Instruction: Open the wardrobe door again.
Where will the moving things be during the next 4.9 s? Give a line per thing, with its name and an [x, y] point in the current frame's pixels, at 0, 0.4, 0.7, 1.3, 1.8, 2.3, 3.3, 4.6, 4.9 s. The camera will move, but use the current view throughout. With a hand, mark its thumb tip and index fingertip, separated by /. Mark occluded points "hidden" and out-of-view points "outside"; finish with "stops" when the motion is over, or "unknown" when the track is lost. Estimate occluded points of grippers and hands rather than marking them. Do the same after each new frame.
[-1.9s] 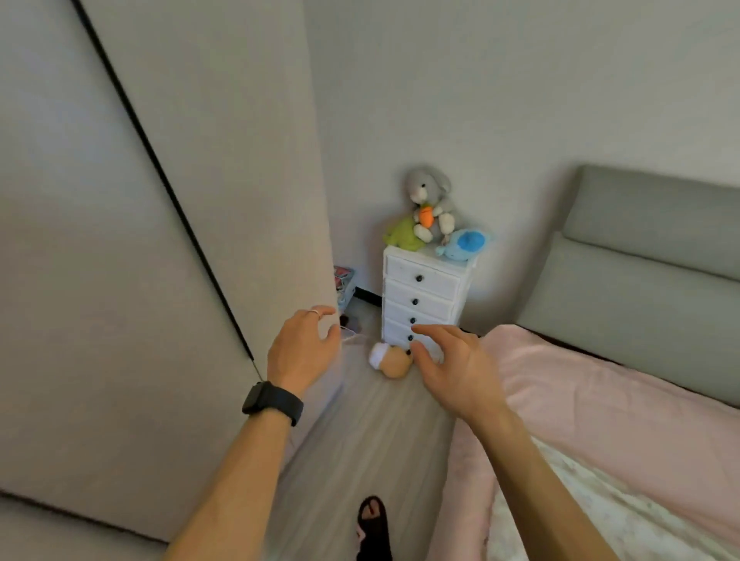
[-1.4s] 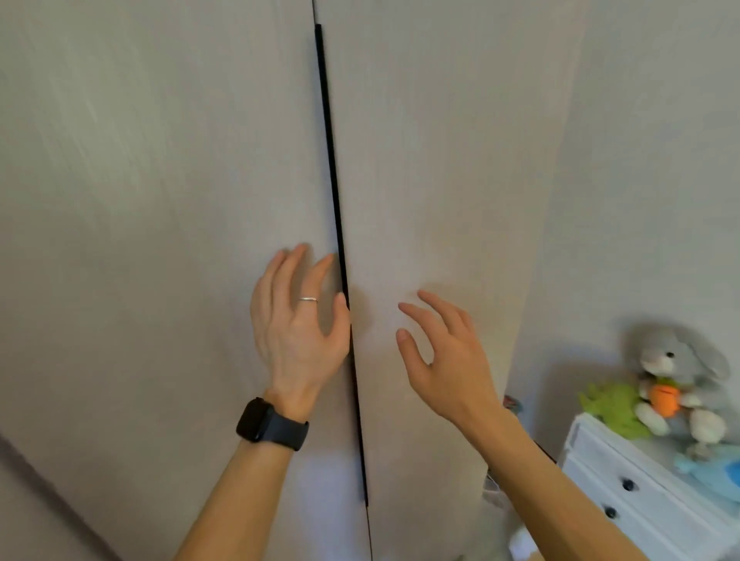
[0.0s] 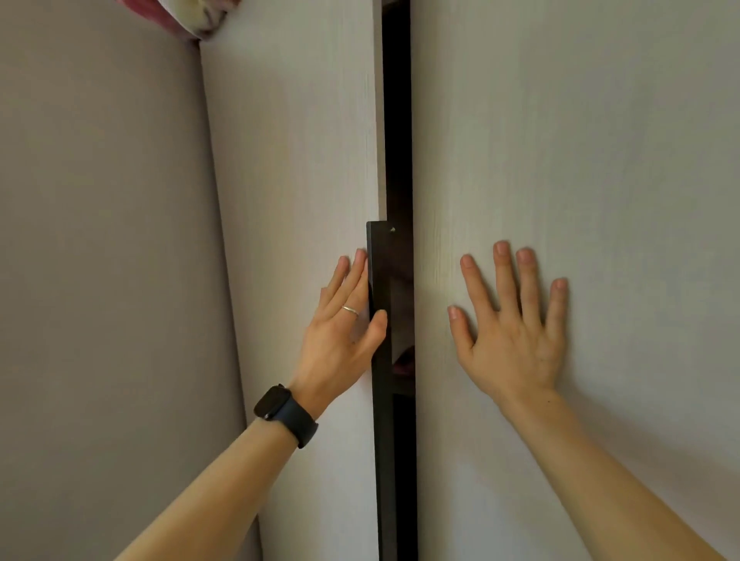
wardrobe door with black handle: [301, 289] [263, 334] [206, 362] [133, 390] [123, 429] stops
plain wardrobe door: [578, 289] [578, 289] [578, 289] [578, 289] [578, 289] [578, 289] [538, 414] outside outside
left hand: [380, 307]/[363, 253] [279, 336]/[264, 271] [171, 376]/[118, 298] outside outside/[1, 493] [399, 476]/[392, 433] [407, 440]/[395, 391] unknown
right hand: [461, 306]/[480, 255] [300, 443]/[304, 390] [181, 507]/[211, 428] outside/[38, 460] outside/[134, 520] [458, 484]/[463, 444] [492, 454]/[533, 402] unknown

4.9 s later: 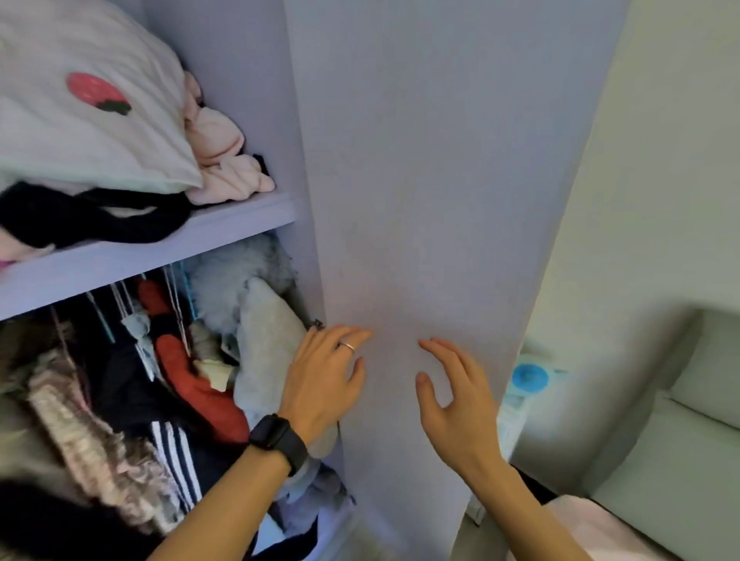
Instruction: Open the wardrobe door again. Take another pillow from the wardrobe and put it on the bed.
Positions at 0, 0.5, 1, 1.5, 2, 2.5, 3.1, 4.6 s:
pink pillow with strawberry patch: [75, 104] [75, 104] outside outside outside outside outside outside
left hand: [357, 361]/[368, 332] [28, 239]/[16, 194] outside outside outside outside outside unknown
right hand: [423, 376]/[423, 343] [154, 265]/[140, 229] [130, 140]/[169, 137] [5, 209]/[22, 179] outside [3, 165]/[32, 164] [105, 346]/[97, 275] outside

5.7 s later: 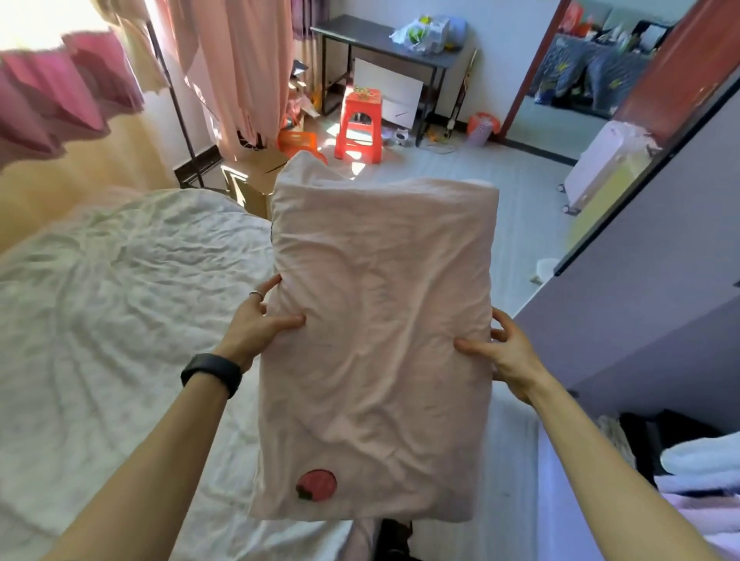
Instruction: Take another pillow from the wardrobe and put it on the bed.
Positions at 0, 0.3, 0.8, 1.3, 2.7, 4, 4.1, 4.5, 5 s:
pink pillow with strawberry patch: [379, 347] [391, 293] [413, 206] [419, 149] [292, 84] [17, 68] outside outside outside
left hand: [308, 319]/[283, 276] [335, 255]/[308, 224] [368, 185]/[344, 168] [383, 133]/[359, 123] [266, 88]/[240, 90] outside outside outside outside
right hand: [455, 345]/[474, 307] [453, 271]/[459, 251] [455, 184]/[455, 180] [451, 127]/[450, 128] [297, 57]/[288, 55] outside outside outside outside

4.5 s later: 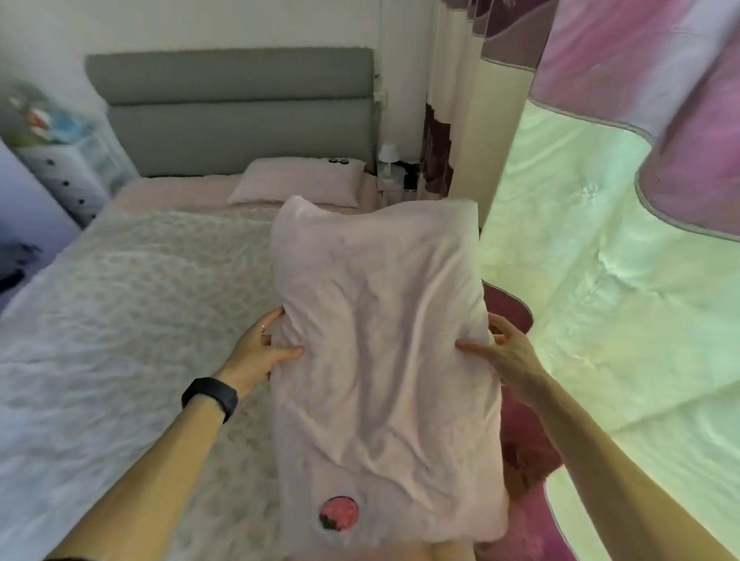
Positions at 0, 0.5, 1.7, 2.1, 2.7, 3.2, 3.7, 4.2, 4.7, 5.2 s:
pink pillow with strawberry patch: [385, 370] [409, 355] [369, 181] [360, 183] [324, 171] [300, 158] [267, 169] [272, 172] [215, 161] [193, 183]
left hand: [307, 347]/[289, 307] [346, 356]/[314, 318] [334, 157]/[314, 142] [328, 156]/[308, 148] [299, 153]/[278, 152] [275, 140]/[256, 143] [242, 156]/[229, 160] [257, 161]/[240, 175] [194, 135]/[175, 139] [227, 189]/[209, 188]
right hand: [455, 344]/[470, 316] [478, 307]/[478, 281] [400, 134]/[401, 128] [378, 130]/[378, 130] [332, 124]/[331, 124] [297, 115]/[296, 117] [261, 129]/[261, 131] [272, 143]/[271, 141] [213, 115]/[210, 110] [242, 173]/[238, 179]

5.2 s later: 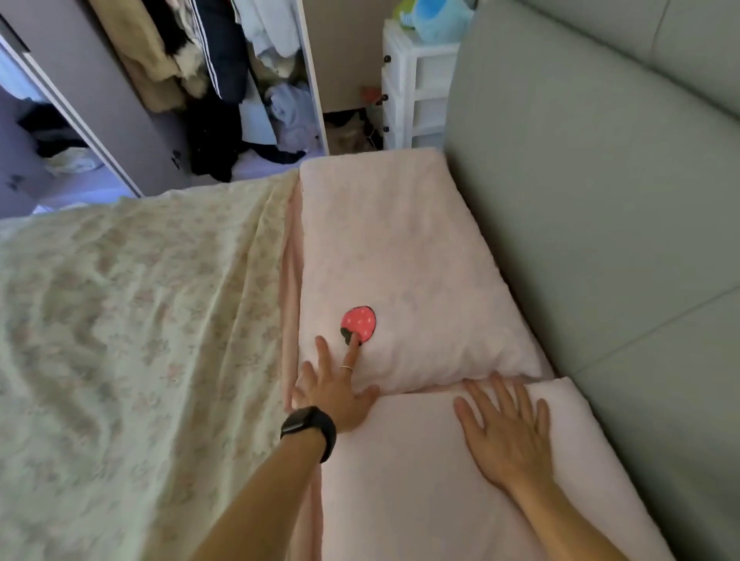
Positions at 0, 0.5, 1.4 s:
pink pillow with bow patch: [474, 492] [474, 492] outside
left hand: [376, 379]/[353, 332] [361, 410]/[348, 384] outside
right hand: [467, 401]/[468, 373] [463, 400]/[484, 370] outside

